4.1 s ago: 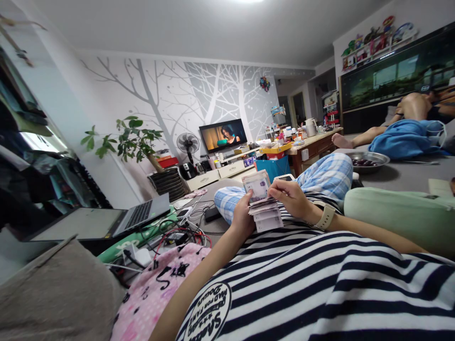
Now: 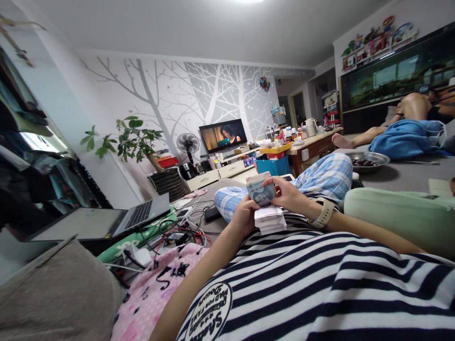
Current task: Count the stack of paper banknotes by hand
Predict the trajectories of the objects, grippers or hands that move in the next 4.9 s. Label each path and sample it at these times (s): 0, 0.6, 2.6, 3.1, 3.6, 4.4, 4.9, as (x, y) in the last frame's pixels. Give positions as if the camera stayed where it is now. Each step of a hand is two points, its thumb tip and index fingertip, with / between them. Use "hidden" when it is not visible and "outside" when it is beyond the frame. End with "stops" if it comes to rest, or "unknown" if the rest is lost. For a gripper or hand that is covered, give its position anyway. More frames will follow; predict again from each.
stack of paper banknotes: (265, 203) (263, 202) (260, 200) (260, 199) (251, 198) (261, 198) (257, 197)
left hand: (260, 208)/(262, 186) (255, 192)/(257, 190) (253, 189)/(254, 191) unknown
right hand: (274, 201)/(263, 188) (273, 200)/(260, 183) (269, 191)/(268, 196) (269, 192)/(269, 198) (260, 192)/(267, 200) (271, 184)/(278, 191) (267, 192)/(267, 196)

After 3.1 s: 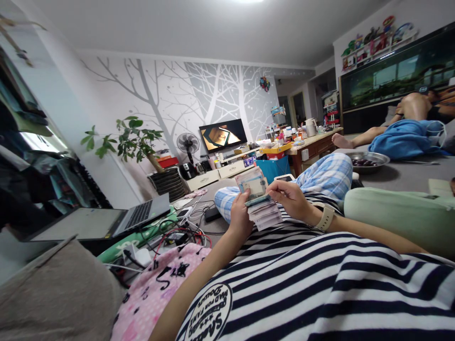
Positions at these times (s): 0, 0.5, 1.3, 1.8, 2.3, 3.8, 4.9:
right hand: (269, 192)/(269, 198) (260, 192)/(267, 200) (271, 184)/(278, 191) (267, 192)/(267, 196) (263, 202)/(267, 204) (267, 189)/(269, 193) (269, 190)/(268, 196)

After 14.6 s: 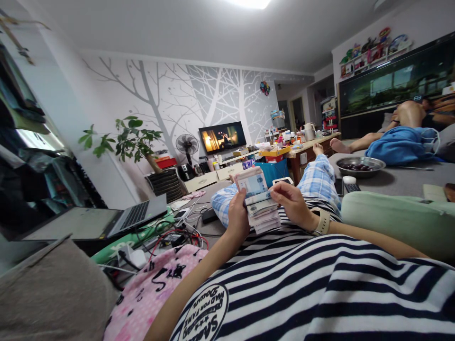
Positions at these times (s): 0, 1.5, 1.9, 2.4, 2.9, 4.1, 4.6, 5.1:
right hand: (271, 193)/(272, 197) (272, 190)/(273, 196) (272, 189)/(274, 196) (273, 190)/(272, 198) (262, 173)/(269, 182) (263, 186)/(267, 188) (263, 186)/(265, 187) (264, 187)/(266, 191)

